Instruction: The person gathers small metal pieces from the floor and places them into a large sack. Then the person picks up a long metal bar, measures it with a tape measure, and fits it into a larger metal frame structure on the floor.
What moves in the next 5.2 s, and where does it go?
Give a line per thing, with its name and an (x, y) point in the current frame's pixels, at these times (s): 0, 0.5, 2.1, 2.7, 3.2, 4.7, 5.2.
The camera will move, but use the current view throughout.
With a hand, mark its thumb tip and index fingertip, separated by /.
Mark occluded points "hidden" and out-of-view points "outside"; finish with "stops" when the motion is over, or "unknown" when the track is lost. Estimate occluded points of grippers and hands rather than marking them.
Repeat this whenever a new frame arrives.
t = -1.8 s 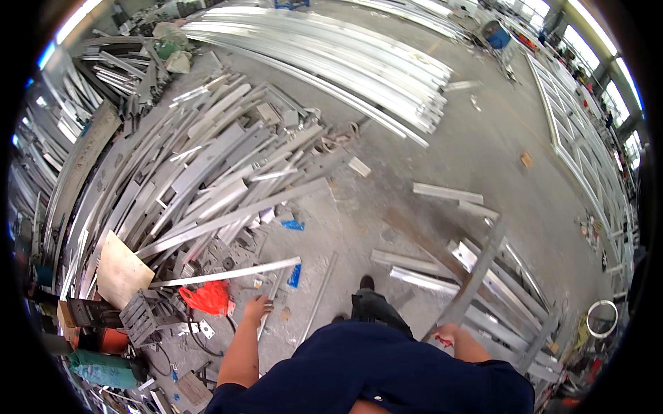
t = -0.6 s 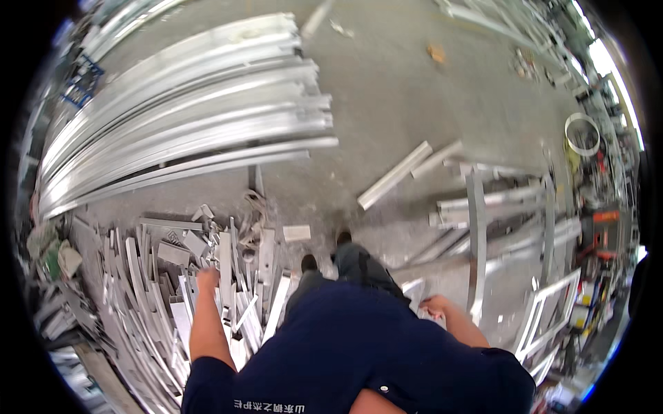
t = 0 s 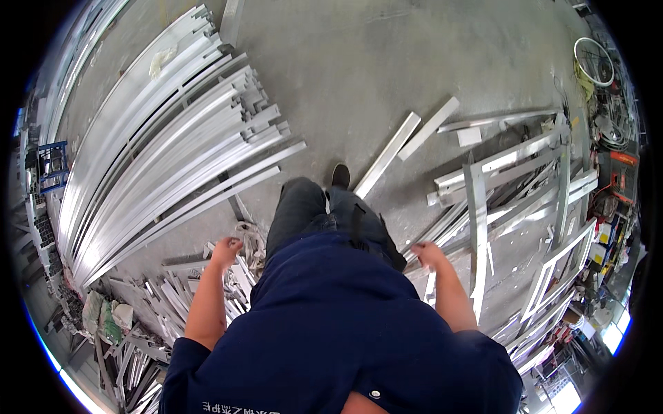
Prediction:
small tape measure: (421, 257) (444, 131) hidden outside hidden (77, 34) (63, 61)
left hand: (241, 243)/(240, 242) (241, 144)/(241, 147) outside outside outside (76, 56)/(78, 56) (55, 104)/(57, 104)
right hand: (413, 247)/(413, 250) (433, 118)/(434, 124) outside outside outside (76, 37)/(78, 36) (67, 53)/(70, 52)

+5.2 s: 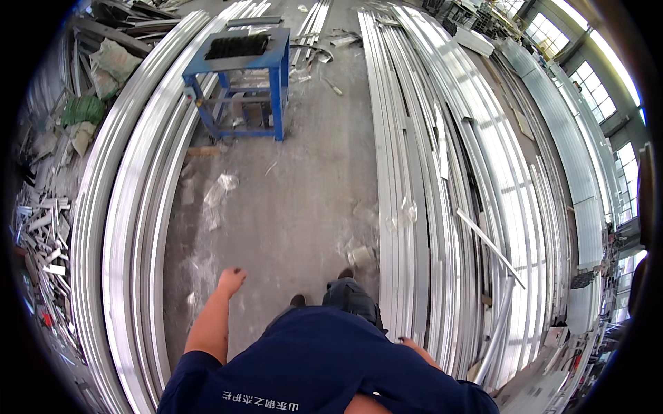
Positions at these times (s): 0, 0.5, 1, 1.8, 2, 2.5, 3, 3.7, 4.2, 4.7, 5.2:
small tape measure: (415, 293) (418, 185) (411, 101) (398, 33) (391, 32) (362, 5) outside outside outside outside outside
left hand: (244, 272)/(242, 276) (268, 217)/(264, 225) (299, 85)/(294, 91) (313, 57)/(309, 61) (312, 38)/(310, 42) (309, 0)/(306, 3) (303, 5)/(304, 7) outside outside outside outside
right hand: (391, 345)/(400, 335) (412, 182)/(415, 184) (408, 122)/(413, 127) (393, 30)/(397, 33) (386, 29)/(389, 34) (371, 13)/(373, 16) outside outside outside outside outside

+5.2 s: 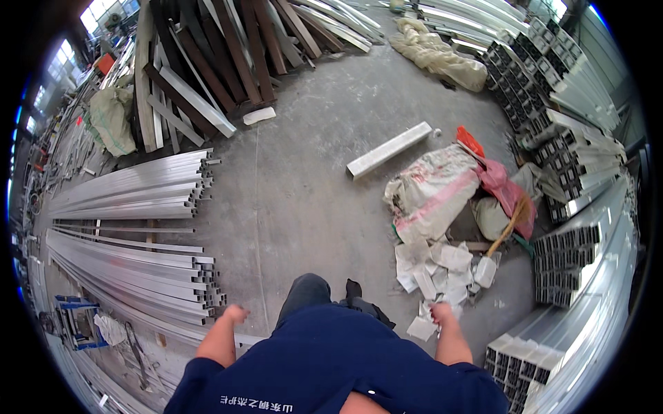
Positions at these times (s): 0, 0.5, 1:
small tape measure: (436, 316) (412, 223) (403, 153)
left hand: (250, 310)/(246, 315) (252, 257)/(249, 263) (265, 115)/(263, 120)
right hand: (429, 305)/(431, 309) (400, 223)/(406, 221) (395, 148)/(400, 154)

